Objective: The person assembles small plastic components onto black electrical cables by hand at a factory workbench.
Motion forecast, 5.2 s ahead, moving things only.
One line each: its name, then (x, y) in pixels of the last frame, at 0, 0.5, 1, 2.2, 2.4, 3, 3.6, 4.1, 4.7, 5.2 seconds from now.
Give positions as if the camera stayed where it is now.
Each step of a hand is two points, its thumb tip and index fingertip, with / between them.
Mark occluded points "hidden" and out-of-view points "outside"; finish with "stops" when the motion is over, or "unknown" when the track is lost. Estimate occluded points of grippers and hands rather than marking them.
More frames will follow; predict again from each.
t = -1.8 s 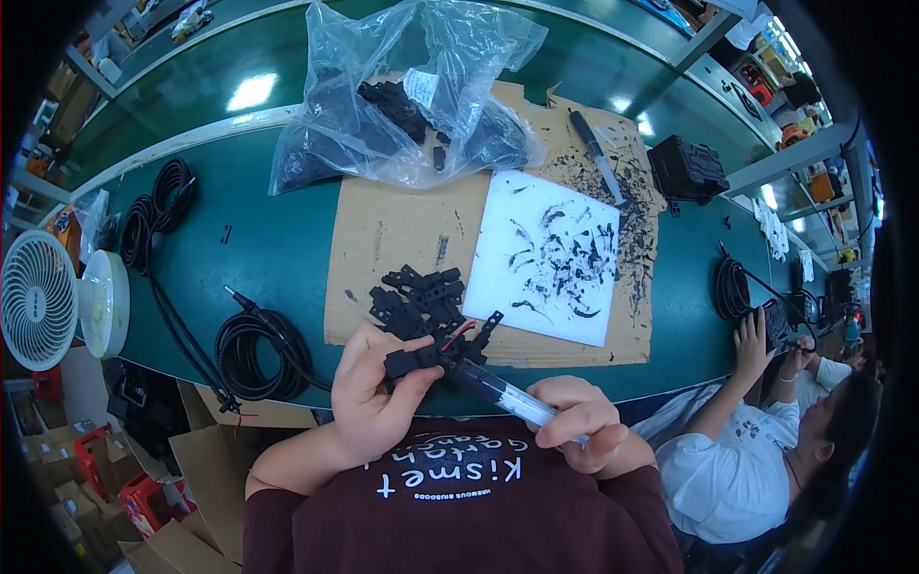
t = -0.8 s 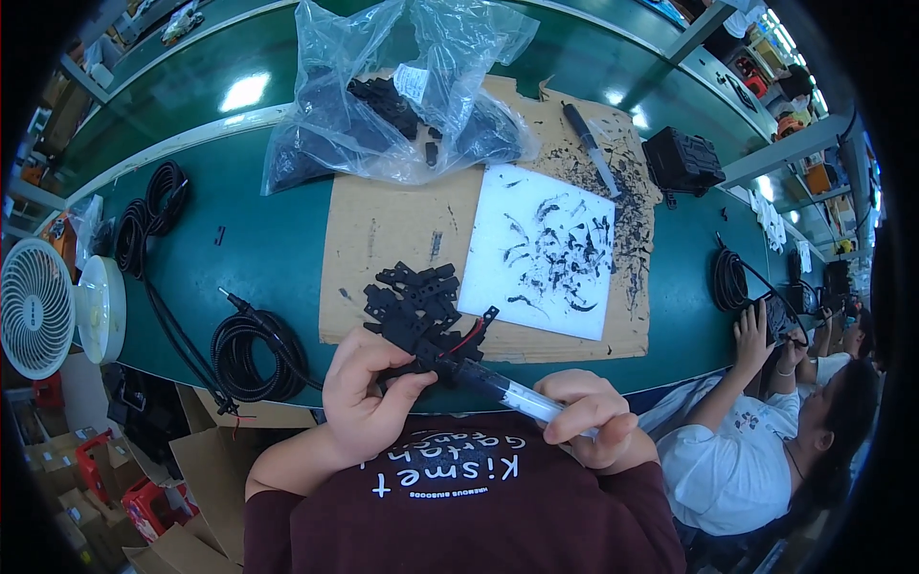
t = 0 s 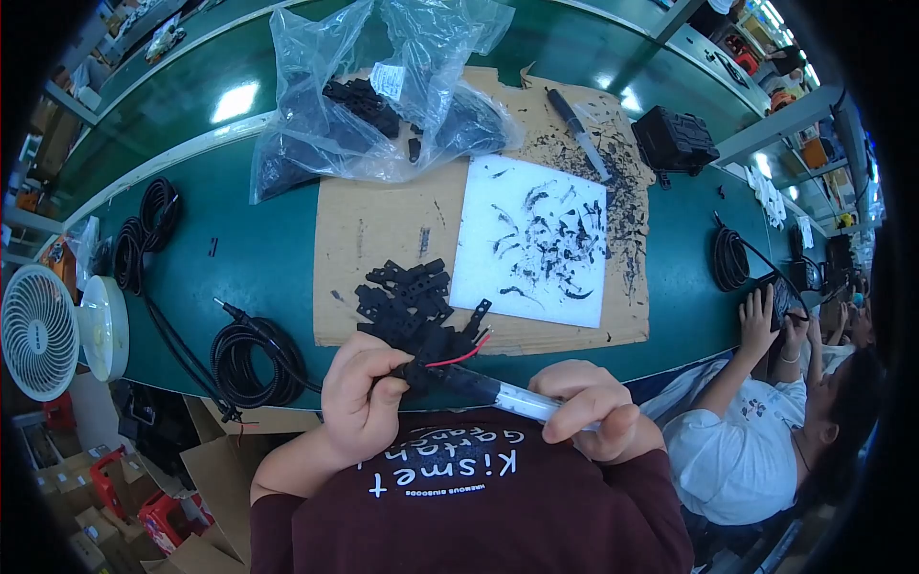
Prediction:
syringe of black glue: (510, 397) (512, 400) (554, 282) (547, 299) stops
coiled black cable: (258, 363) (259, 362) (257, 362) (271, 369) (389, 343) (713, 318) (697, 276) (698, 276) (717, 280) (717, 280)
coiled black cable: (159, 214) (159, 214) (159, 214) (159, 214) (159, 214) (159, 214) (159, 214) (158, 209) (91, 282) (162, 315)
left hand: (410, 378)/(407, 359) (401, 384)/(407, 371) (374, 363)/(386, 358) (246, 364)/(243, 335) (348, 351)/(335, 303) (630, 402)/(655, 355) (248, 333)/(236, 319) (181, 234)/(160, 208) (44, 265)/(65, 246) (208, 276)/(181, 285)
right hand: (639, 414)/(543, 435) (638, 412)/(543, 436) (540, 331)/(546, 324) (437, 375)/(423, 367) (710, 265)/(689, 249) (789, 208)/(778, 197) (704, 147)/(709, 149) (717, 147)/(727, 142) (245, 448)/(204, 389) (402, 403)/(384, 398)

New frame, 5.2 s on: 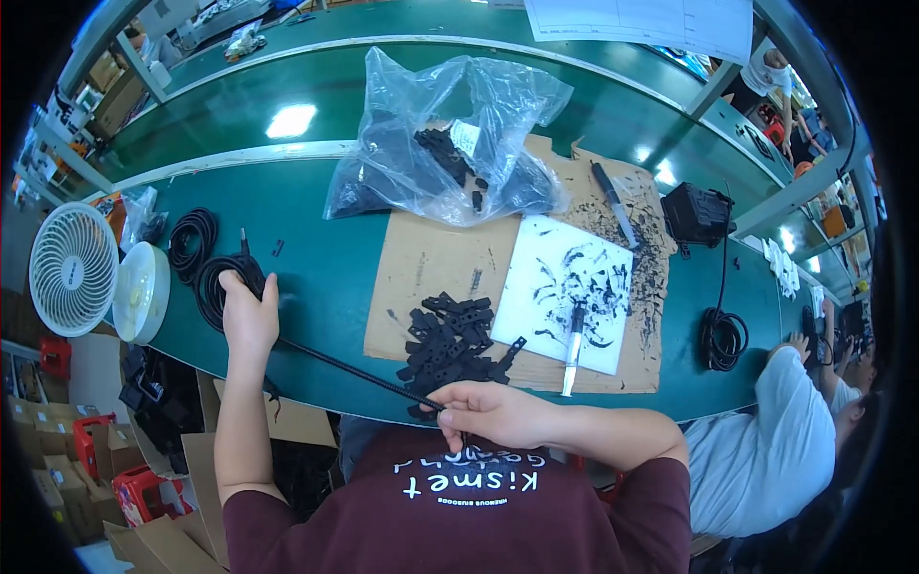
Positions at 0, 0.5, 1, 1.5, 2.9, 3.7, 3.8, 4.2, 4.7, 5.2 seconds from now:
coiled black cable: (230, 291) (238, 288) (399, 345) hidden (274, 278) (278, 275) stops
small black plastic clip: (511, 353) (511, 353) (511, 353) (511, 353) (511, 353) (476, 383) (479, 384) (511, 365) (499, 346) (498, 344)
left hand: (269, 273)/(240, 274) (258, 274)/(233, 279) (378, 368)/(394, 329) (410, 340)/(422, 322) (425, 407)/(434, 384) (460, 384)/(463, 361) (467, 387)/(467, 371) (464, 387)/(469, 362) (448, 386)/(456, 358) (451, 393)/(462, 392)
right hand: (438, 415)/(420, 410) (424, 436)/(408, 431) (425, 406)/(421, 394) (455, 387)/(466, 367) (534, 365)/(535, 352) (497, 389)/(499, 372) (494, 394)/(497, 375) (518, 374)/(504, 349) (521, 359)/(510, 347) (520, 356)/(505, 338)

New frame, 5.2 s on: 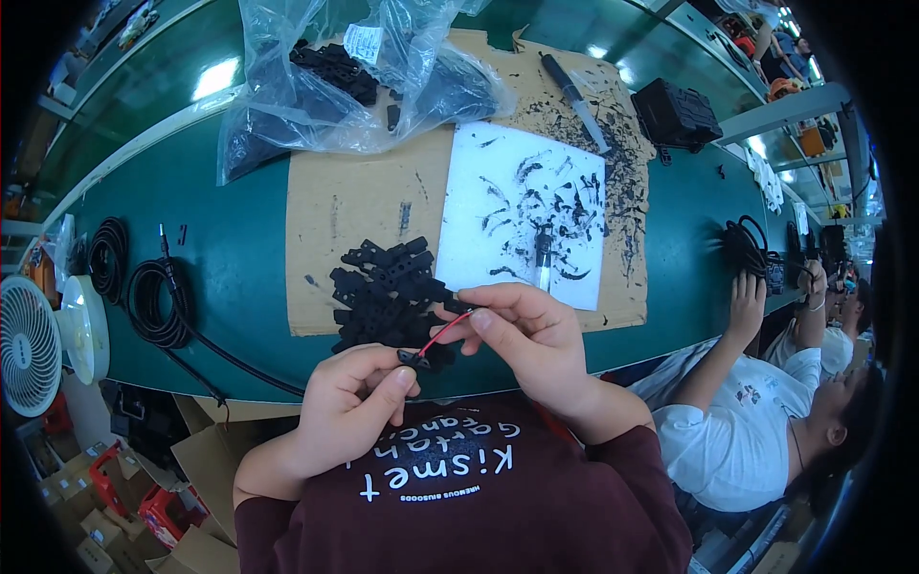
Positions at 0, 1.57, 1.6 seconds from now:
small black plastic clip: (449, 301) (421, 316) (422, 317)
right hand: (479, 318)/(458, 296) (466, 332)/(466, 318) (465, 333)/(465, 320)

